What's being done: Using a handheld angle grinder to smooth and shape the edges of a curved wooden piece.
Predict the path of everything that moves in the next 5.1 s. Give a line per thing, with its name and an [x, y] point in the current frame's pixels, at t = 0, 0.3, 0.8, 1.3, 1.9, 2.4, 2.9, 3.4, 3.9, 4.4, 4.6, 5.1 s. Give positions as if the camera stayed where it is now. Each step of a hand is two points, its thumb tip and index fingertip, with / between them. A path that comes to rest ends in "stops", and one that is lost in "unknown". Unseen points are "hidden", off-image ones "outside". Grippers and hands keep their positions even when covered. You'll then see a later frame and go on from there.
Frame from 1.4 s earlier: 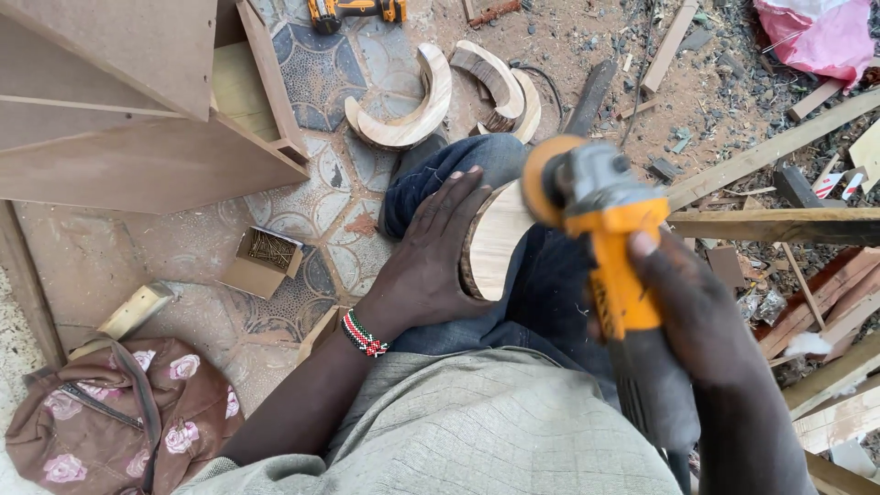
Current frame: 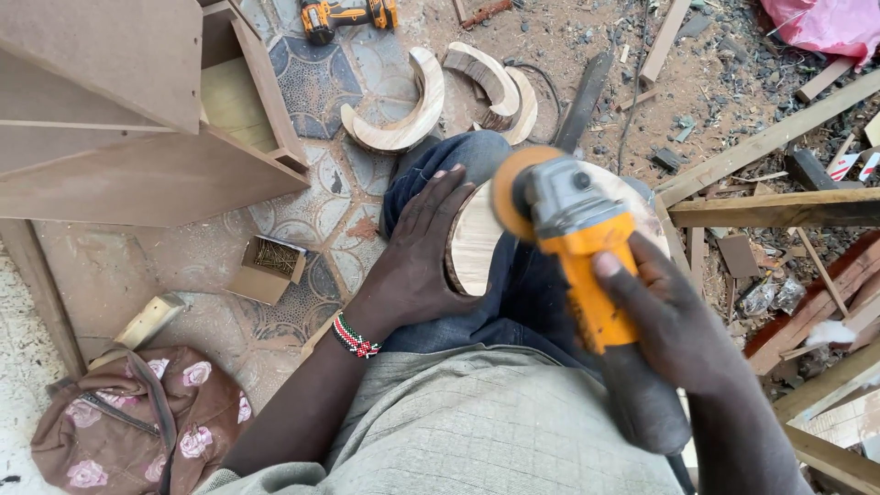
orange and grey angle grinder: [591, 272] [595, 267] [594, 272] [632, 288] [564, 332] [614, 278] [549, 337] [619, 295] [706, 405] [715, 433] [707, 418] [662, 311]
large curved wooden piece with blue markings: [484, 217] [484, 213] [482, 213] [522, 181] [555, 177] [517, 179] [561, 180] [547, 169] [580, 176] [595, 207] [573, 224] [548, 229]
left hand: [479, 298]/[471, 185] [478, 299]/[471, 187] [480, 296]/[469, 186] [475, 297]/[467, 186] [461, 300]/[464, 183] [476, 305]/[464, 180] [463, 304]/[464, 177] [470, 295]/[468, 176] [471, 300]/[494, 167] [613, 107]/[555, 98] [557, 107]/[526, 118] [509, 105]/[527, 120]
right hand: [603, 264]/[577, 264] [605, 253]/[579, 248] [605, 261]/[578, 244] [650, 280]/[621, 264] [590, 355]/[553, 310] [633, 282]/[604, 254] [577, 351]/[541, 310] [618, 298]/[596, 288] [716, 422]/[704, 384] [722, 454]/[716, 415] [704, 432]/[691, 396] [670, 331]/[637, 288]

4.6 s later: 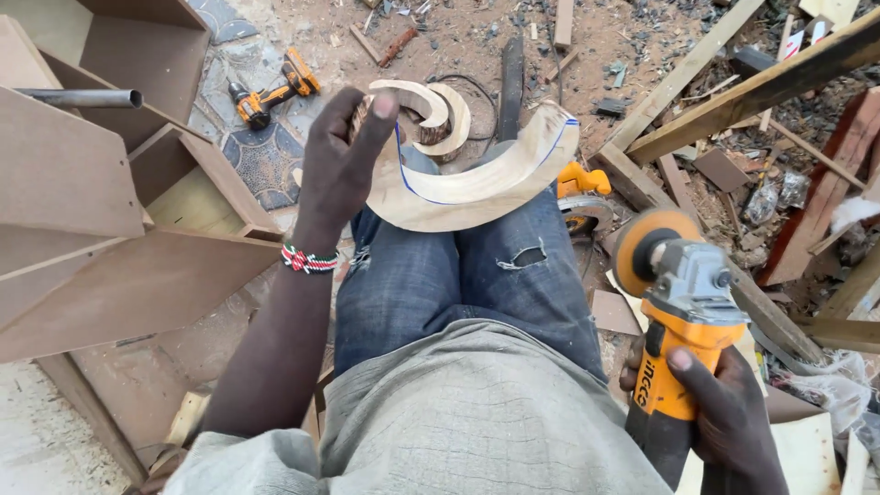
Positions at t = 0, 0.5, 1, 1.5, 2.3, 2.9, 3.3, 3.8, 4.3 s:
orange and grey angle grinder: [682, 341] [567, 252] [506, 247] [509, 266] [627, 223] [618, 204] [588, 243] [551, 272] [557, 280]
large curved wooden piece with blue markings: [461, 202] [455, 214] [434, 226] [527, 177] [469, 207] [468, 207] [460, 210] [496, 182] [496, 186]
left hand: [388, 109]/[384, 126] [372, 121]/[396, 127] [362, 115]/[372, 109] [363, 110]/[371, 108] [371, 109]/[391, 116] [370, 115]/[392, 136] [364, 115]/[390, 132] [361, 117]/[380, 126] [390, 135]/[394, 107]
right hand: [679, 355]/[665, 325] [572, 268]/[544, 239] [512, 237]/[486, 236] [508, 266]/[494, 269] [602, 262]/[664, 229] [592, 244]/[626, 201] [568, 260]/[579, 241] [543, 271]/[539, 272] [545, 287]/[546, 279]

